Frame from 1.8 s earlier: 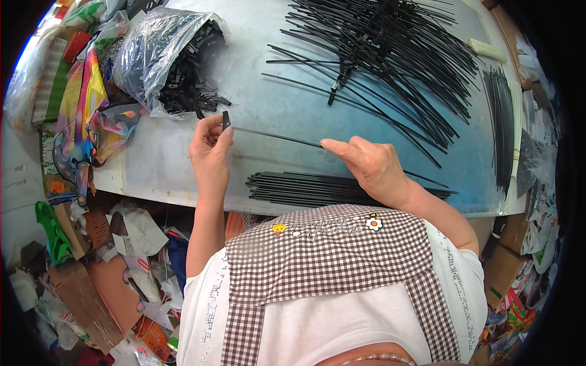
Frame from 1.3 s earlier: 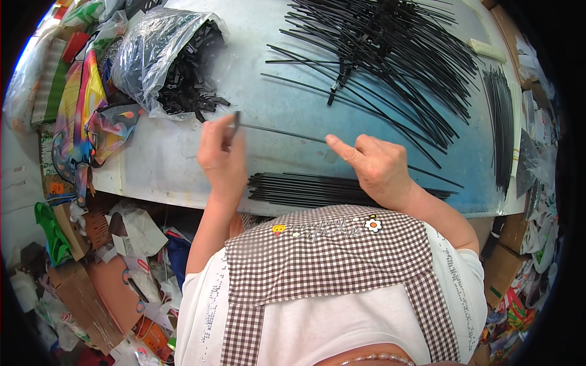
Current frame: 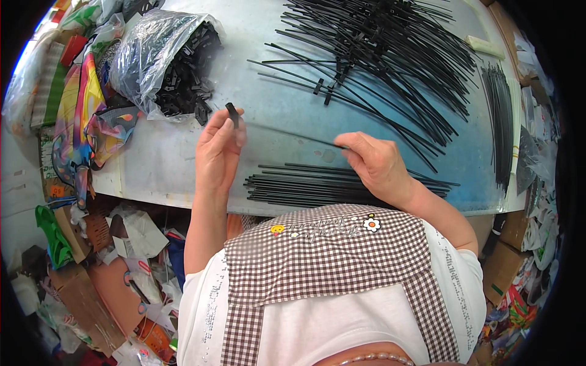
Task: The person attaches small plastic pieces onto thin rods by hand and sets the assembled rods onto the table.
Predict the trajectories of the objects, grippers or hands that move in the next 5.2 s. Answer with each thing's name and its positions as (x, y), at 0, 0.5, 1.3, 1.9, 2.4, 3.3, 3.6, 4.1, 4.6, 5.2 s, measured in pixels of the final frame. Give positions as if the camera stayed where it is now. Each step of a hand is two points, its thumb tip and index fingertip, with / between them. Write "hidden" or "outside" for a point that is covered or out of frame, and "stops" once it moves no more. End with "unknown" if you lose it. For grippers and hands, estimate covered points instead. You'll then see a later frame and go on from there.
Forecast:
thin black rod: (343, 147) (364, 138) hidden hidden hidden hidden hidden hidden hidden hidden
small black plastic piece: (233, 114) (244, 121) (322, 53) stops
thin black rod: hidden (368, 168) (368, 168) (363, 138) (344, 143) hidden hidden hidden hidden hidden
small black plastic piece: hidden hidden hidden (198, 109) (217, 110) hidden hidden hidden hidden hidden
thin black rod: hidden hidden hidden hidden hidden hidden (354, 178) (347, 148) (352, 142) (328, 132)
small black plastic piece: hidden hidden hidden hidden hidden hidden (229, 118) (238, 116) (242, 112) (315, 125)
left hand: (228, 119)/(236, 109) (237, 129)/(245, 120) (197, 124)/(189, 120) (205, 112)/(199, 111) (213, 117)/(216, 108) (258, 128)/(249, 124) (226, 125)/(218, 121) (234, 128)/(237, 119) (244, 133)/(243, 124) (310, 139)/(306, 135)
right hand: (345, 155)/(339, 141) (353, 140)/(338, 131) (349, 154)/(348, 144) (350, 144)/(352, 135) (344, 145)/(332, 133) (342, 113)/(348, 104) (352, 181)/(352, 173) (347, 150)/(330, 137) (343, 145)/(332, 138) (322, 134)/(327, 117)

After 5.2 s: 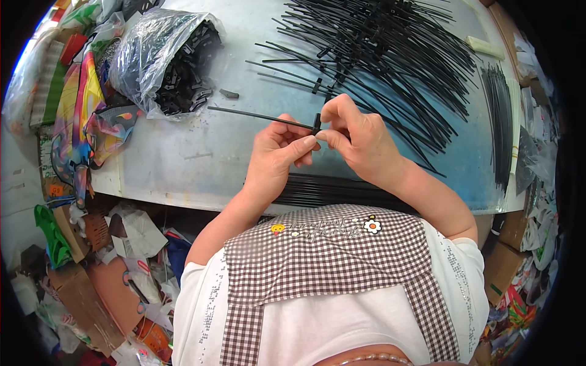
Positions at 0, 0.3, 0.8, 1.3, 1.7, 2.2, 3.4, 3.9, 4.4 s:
thin black rod: (330, 131) (326, 112) (307, 119) (344, 110) stops
small black plastic piece: (317, 124) (289, 93) (332, 130) (350, 112) stops
thin black rod: hidden hidden hidden hidden (355, 165) (360, 125) (351, 134) (347, 131) hidden
small black plastic piece: hidden hidden hidden hidden hidden (224, 99) (229, 101) (317, 123) hidden
left hand: (311, 137)/(307, 134) (279, 108)/(279, 109) (309, 98)/(337, 104) (410, 284)/(432, 276) (309, 194)/(315, 177) (230, 102)/(227, 95) (223, 108)/(228, 98) (302, 133)/(301, 126) (197, 109)/(192, 102)
right hand: (324, 133)/(329, 116) (345, 125)/(352, 118) (336, 130)/(343, 127) (338, 166)/(340, 153) (343, 170)/(344, 163) (339, 123)/(334, 111) (357, 138)/(341, 126) (331, 128)/(329, 112) (351, 182)/(353, 177)

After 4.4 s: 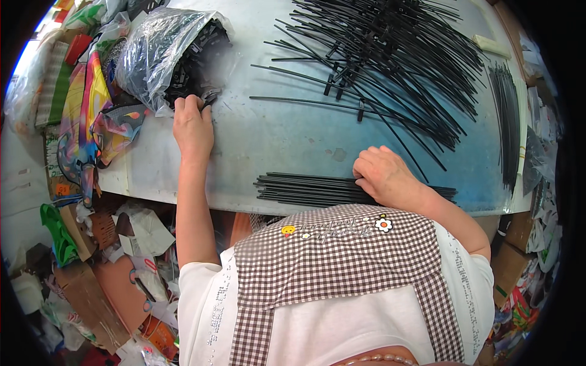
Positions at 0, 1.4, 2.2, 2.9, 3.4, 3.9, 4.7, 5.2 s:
thin black rod: (357, 180) (361, 143) hidden hidden hidden hidden hidden hidden
small black plastic piece: (207, 101) (245, 115) hidden hidden hidden hidden hidden hidden
thin black rod: hidden hidden (358, 178) (355, 143) (359, 152) (349, 118) (345, 99) (345, 99)
small black plastic piece: hidden hidden hidden (245, 113) (250, 129) (320, 111) (313, 95) (313, 95)
small black plastic piece: hidden hidden hidden hidden hidden hidden (226, 103) (238, 108)
left hand: (205, 109)/(200, 102) (240, 126)/(243, 117) (209, 97)/(203, 90) (239, 120)/(244, 109) (243, 133)/(244, 125) (300, 130)/(303, 131) (226, 111)/(222, 107) (240, 117)/(235, 106)
right hand: (360, 182)/(362, 176) (369, 146)/(354, 136) (353, 187)/(354, 175) (350, 144)/(334, 128) (348, 153)/(333, 142) (340, 126)/(332, 89) (359, 159)/(355, 142) (357, 179)/(357, 176)

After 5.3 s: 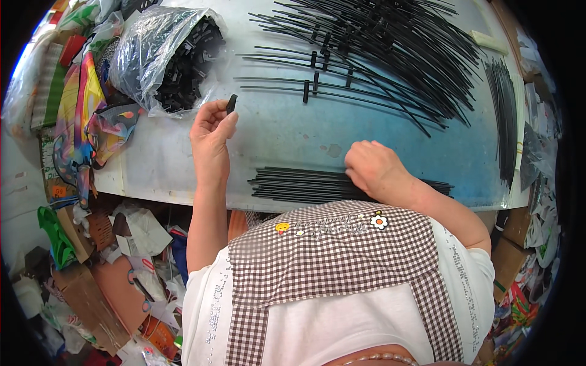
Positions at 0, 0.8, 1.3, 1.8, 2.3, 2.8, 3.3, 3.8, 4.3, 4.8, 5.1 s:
thin black rod: (355, 174) (347, 142) (348, 137) (354, 85) hidden hidden hidden hidden hidden hidden hidden
small black plastic piece: (232, 104) (234, 105) (239, 105) (333, 78) (332, 71) (332, 71) (332, 71) hidden hidden hidden hidden
thin black rod: hidden hidden hidden hidden (354, 181) (346, 129) (357, 125) (320, 121) hidden hidden hidden
small black plastic piece: hidden hidden hidden hidden hidden (227, 96) (238, 100) (299, 114) (319, 101) (339, 90) (339, 90)
thin black rod: hidden hidden hidden hidden hidden (354, 158) (354, 158) (354, 158) (354, 158) (354, 126) (353, 123)
small black plastic piece: hidden hidden hidden hidden hidden hidden hidden hidden hidden (223, 71) (239, 89)
left hand: (234, 116)/(227, 104) (235, 116)/(236, 97) (240, 110)/(243, 94) (297, 125)/(299, 106) (216, 73)/(211, 72) (217, 99)/(232, 89) (232, 106)/(244, 97) (290, 119)/(295, 116) (235, 79)/(227, 75) (221, 77)/(222, 77) (235, 98)/(240, 89)
right hand: (350, 172)/(350, 168) (361, 143)/(338, 130) (347, 139)/(335, 127) (344, 88)/(344, 75) (335, 180)/(337, 171) (340, 129)/(329, 119) (351, 125)/(340, 120) (330, 125)/(328, 121) (358, 107)/(360, 95) (347, 135)/(340, 122) (344, 126)/(329, 109)

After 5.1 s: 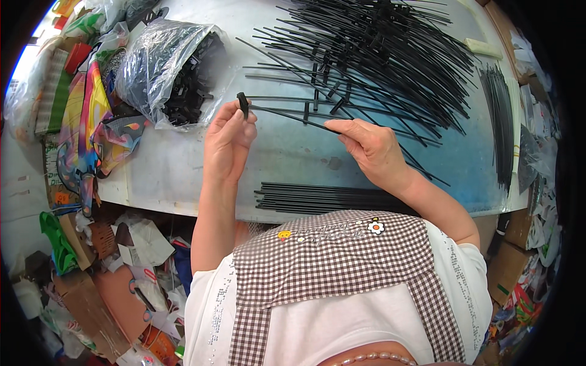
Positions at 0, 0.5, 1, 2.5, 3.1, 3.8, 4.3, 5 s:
thin black rod: (353, 137) (360, 151) (347, 128) hidden hidden hidden hidden hidden
small black plastic piece: (244, 104) (257, 126) (318, 121) hidden hidden hidden hidden hidden
small black plastic piece: hidden hidden hidden (238, 114) (277, 129) hidden hidden hidden
thin black rod: hidden hidden hidden (346, 175) (346, 175) (346, 175) (355, 175) (358, 177)
left hand: (240, 113)/(244, 104) (251, 134)/(252, 126) (309, 141)/(309, 135) (246, 123)/(238, 111) (280, 132)/(279, 117) (239, 115)/(224, 90) (237, 140)/(232, 119) (247, 165)/(246, 157)
right hand: (344, 139)/(329, 124) (344, 147)/(334, 141) (325, 127)/(326, 114) (340, 144)/(329, 133) (337, 149)/(325, 137) (360, 112)/(361, 95) (353, 173)/(356, 163) (364, 182)/(364, 175)

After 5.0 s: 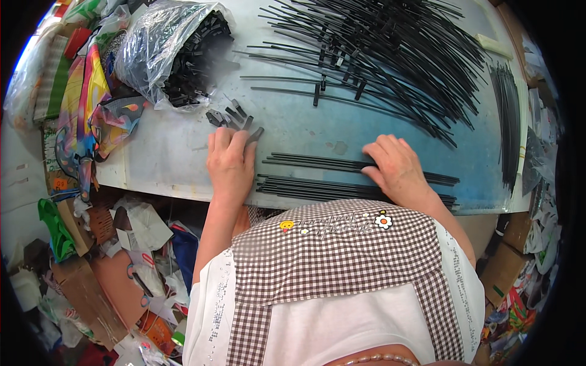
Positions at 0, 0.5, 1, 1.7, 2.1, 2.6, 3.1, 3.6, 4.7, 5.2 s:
thin black rod: (364, 163) (357, 153) (355, 156) hidden hidden hidden hidden hidden hidden hidden
small black plastic piece: (255, 136) (241, 130) (246, 129) hidden hidden hidden hidden hidden hidden hidden
small black plastic piece: hidden hidden hidden hidden (236, 132) (246, 126) (255, 127) hidden hidden hidden
thin black rod: hidden hidden hidden hidden hidden hidden hidden (366, 172) (366, 158) (370, 155)
left hand: (248, 146)/(247, 138) (247, 140)/(242, 131) (250, 139)/(244, 129) (297, 152)/(296, 129) (241, 132)/(238, 123) (247, 137)/(244, 125) (257, 138)/(251, 124) (288, 149)/(283, 133) (259, 143)/(250, 135) (267, 142)/(269, 135)
right hand: (370, 169)/(370, 161) (372, 162)/(365, 151) (367, 163)/(355, 150) (372, 117)/(373, 100) (371, 174)/(370, 163) (367, 168)/(366, 161) (368, 160)/(349, 149) (366, 121)/(366, 108) (366, 159)/(343, 149) (366, 160)/(350, 151)

